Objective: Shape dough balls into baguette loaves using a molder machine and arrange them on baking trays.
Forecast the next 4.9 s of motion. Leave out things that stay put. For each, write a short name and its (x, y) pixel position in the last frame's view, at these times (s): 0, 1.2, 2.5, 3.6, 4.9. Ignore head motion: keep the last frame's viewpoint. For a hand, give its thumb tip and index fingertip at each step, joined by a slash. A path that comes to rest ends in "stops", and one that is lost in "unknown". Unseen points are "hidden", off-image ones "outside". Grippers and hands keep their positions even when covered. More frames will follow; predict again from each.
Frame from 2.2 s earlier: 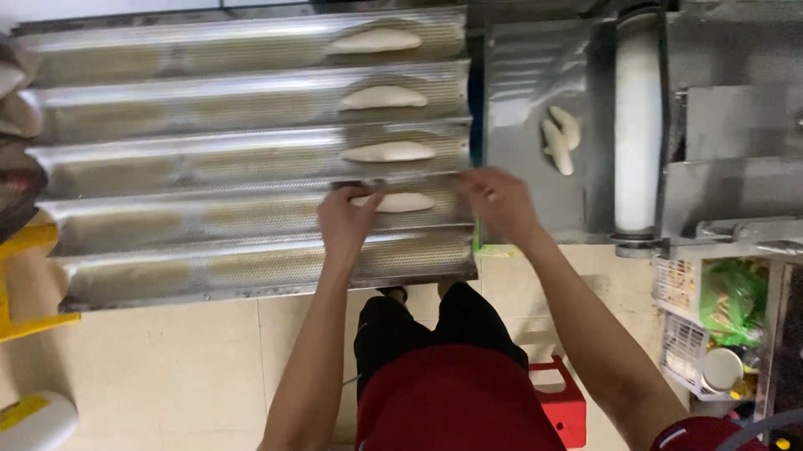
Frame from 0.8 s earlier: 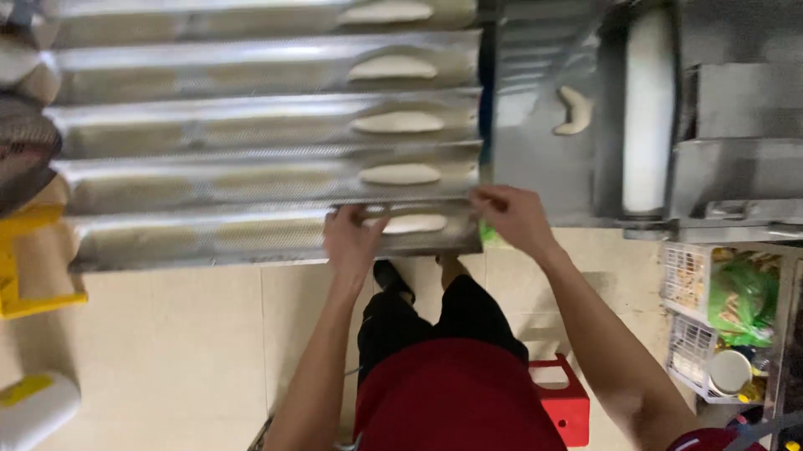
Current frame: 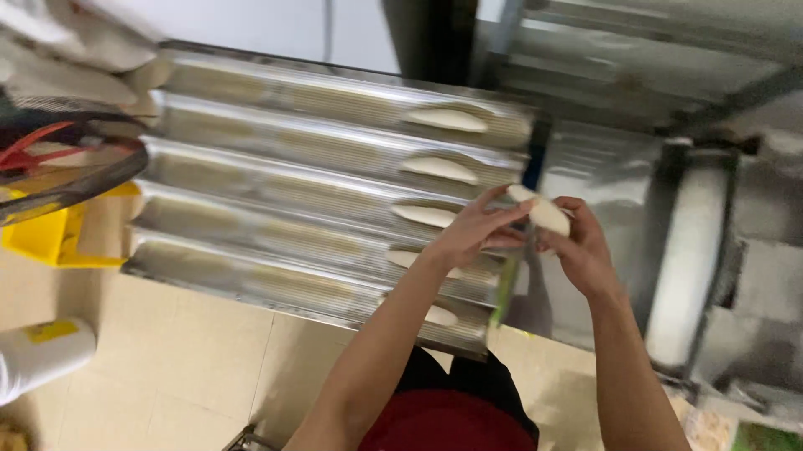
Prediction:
shaped dough loaf: (542, 210) (325, 89) hidden hidden hidden
left hand: (519, 206)/(514, 190) (360, 135)/(358, 128) outside outside outside
right hand: (555, 221)/(557, 201) (533, 205)/(542, 184) outside outside outside

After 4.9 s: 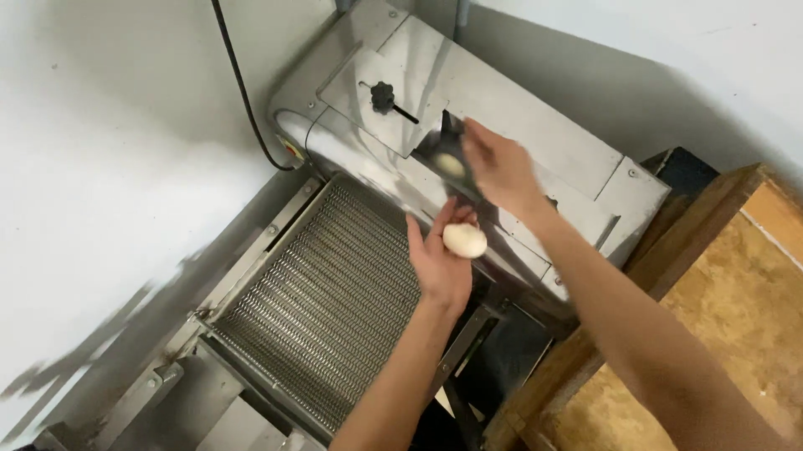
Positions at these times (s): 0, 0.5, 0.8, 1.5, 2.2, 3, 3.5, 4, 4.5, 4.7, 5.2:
round dough ball: (464, 239) (455, 159) hidden hidden hidden hidden hidden hidden hidden hidden hidden
round dough ball: outside outside outside outside outside (453, 171) hidden hidden hidden hidden hidden
round dough ball: hidden hidden hidden hidden outside (459, 258) (448, 173) hidden hidden hidden hidden
round dough ball: hidden hidden hidden outside (686, 282) (455, 308) (459, 274) (514, 231) hidden hidden hidden
left hand: (406, 216)/(456, 198) (419, 237)/(452, 209) (557, 226)/(574, 202) outside/(801, 239) (802, 318)/(792, 300) (433, 248)/(461, 245) (422, 227)/(466, 224) (439, 226)/(475, 199) (419, 334)/(454, 305) (387, 383)/(421, 353) outside
right hand: (464, 154)/(466, 130) (467, 153)/(479, 130) (669, 161)/(667, 141) outside outside (460, 167)/(463, 157) (447, 179)/(451, 148) (503, 231)/(506, 194) (620, 195)/(615, 172) (557, 221)/(545, 196) outside

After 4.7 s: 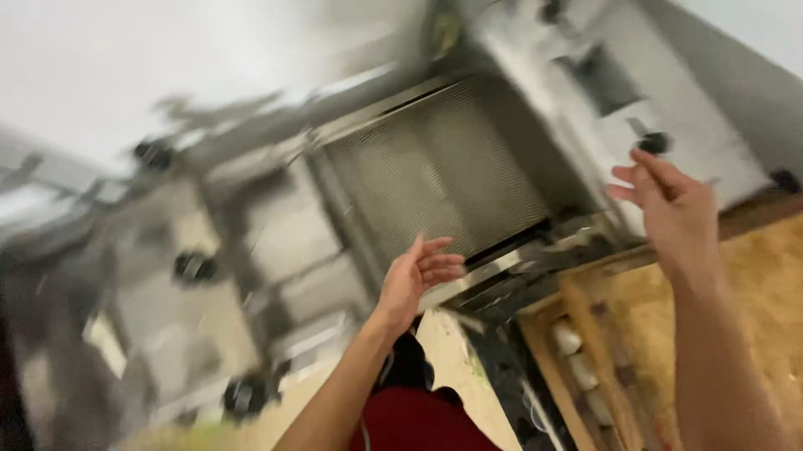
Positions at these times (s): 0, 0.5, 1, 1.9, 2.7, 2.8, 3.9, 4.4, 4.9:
shaped dough loaf: hidden (145, 342) (179, 325) outside outside stops
shaped dough loaf: hidden hidden hidden hidden hidden hidden (148, 291) outside outside
left hand: (414, 237)/(447, 238) (206, 425)/(241, 392) outside outside outside outside (31, 388)/(60, 369) outside outside
right hand: (635, 169)/(632, 153) (226, 314)/(235, 307) (139, 429)/(134, 421) outside outside outside (146, 295)/(146, 273) outside (74, 326)/(84, 314)

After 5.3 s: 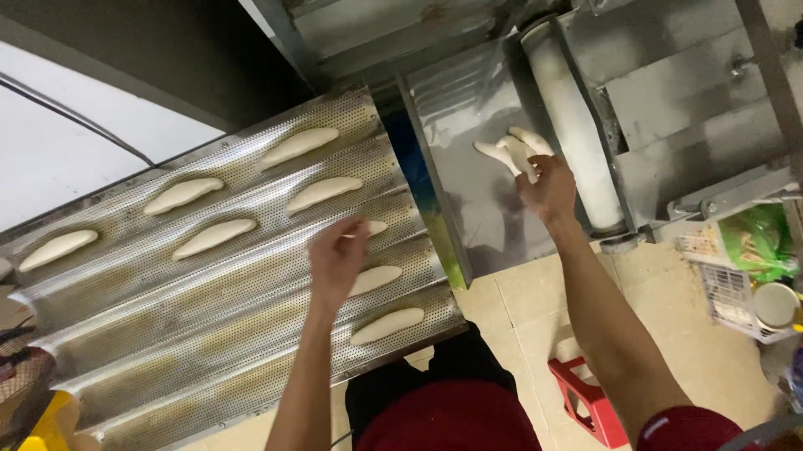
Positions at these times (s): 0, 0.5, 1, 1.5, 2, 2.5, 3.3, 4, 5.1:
shaped dough loaf: (522, 157) (513, 168) (252, 280) (239, 268) stops
shaped dough loaf: (533, 140) (533, 140) (533, 140) (533, 140) (541, 145) (355, 277) (260, 306) stops
shaped dough loaf: hidden hidden (526, 167) (526, 167) (526, 167) (526, 167) (527, 160) (485, 216) (287, 337)
left hand: (361, 227)/(360, 215) (424, 230)/(423, 215) (231, 275)/(245, 266) (206, 280)/(187, 280) (389, 235)/(384, 225) (342, 268)/(357, 262) (240, 306)/(231, 297) (446, 254)/(437, 231) (306, 285)/(298, 276)
right hand: (525, 175)/(534, 159) (521, 161)/(514, 166) (260, 277)/(272, 267) (496, 166)/(501, 161) (538, 151)/(562, 139) (377, 278)/(368, 262) (531, 165)/(541, 161) (504, 220)/(497, 200) (518, 158)/(528, 142)

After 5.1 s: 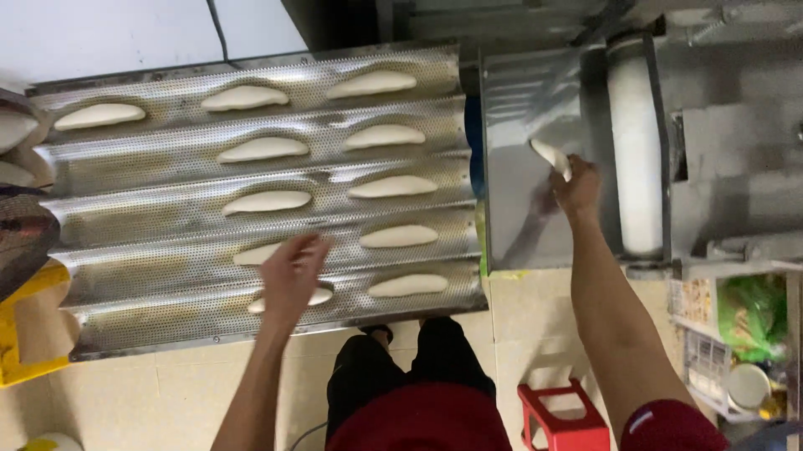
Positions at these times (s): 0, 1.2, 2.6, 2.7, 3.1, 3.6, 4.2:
shaped dough loaf: (552, 157) (142, 175) hidden hidden hidden hidden hidden
left hand: (326, 247)/(317, 237) (115, 174)/(102, 171) outside outside outside outside outside
right hand: (556, 170)/(570, 157) (175, 184)/(161, 165) outside outside outside outside outside

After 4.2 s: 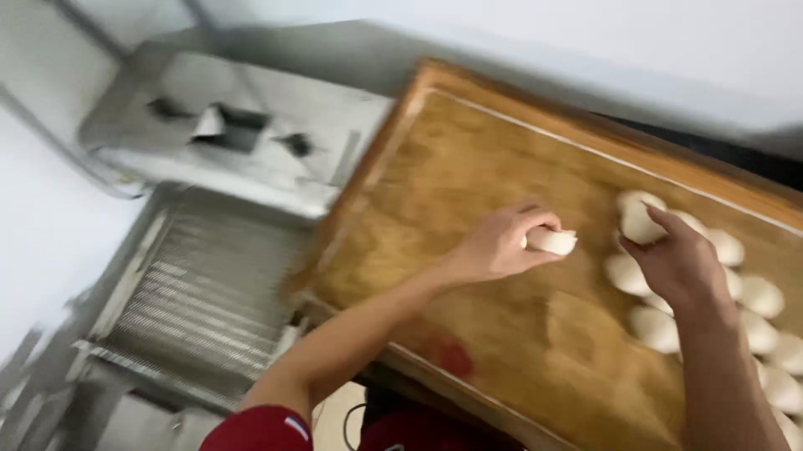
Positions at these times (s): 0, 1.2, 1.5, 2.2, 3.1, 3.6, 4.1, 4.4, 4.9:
round dough ball: (553, 241) (280, 132) hidden hidden hidden hidden hidden hidden hidden
round dough ball: hidden (277, 205) (241, 163) hidden hidden hidden hidden hidden hidden
round dough ball: (724, 247) hidden hidden hidden (739, 286) (643, 209) (271, 134) (253, 146) hidden
round dough ball: (688, 225) (688, 225) (688, 225) (688, 225) (688, 225) (583, 217) (240, 207) (250, 185) (265, 139)
round dough ball: (637, 200) hidden hidden hidden (648, 228) (525, 220) (234, 244) (246, 220) (276, 209)
left hand: (551, 258)/(549, 233) (261, 188)/(309, 174) (255, 169)/(307, 156) (443, 208)/(473, 200) (687, 201)/(669, 196) (579, 249)/(589, 205) (243, 204)/(271, 198) (239, 184)/(274, 180) (246, 187)/(300, 172)
right hand: (640, 229)/(640, 213) (302, 128)/(307, 112) (277, 185)/(290, 153) (512, 164)/(522, 150) (720, 295)/(743, 269) (685, 202)/(658, 182) (272, 144)/(280, 123) (263, 132)/(270, 118) (279, 132)/(288, 116)

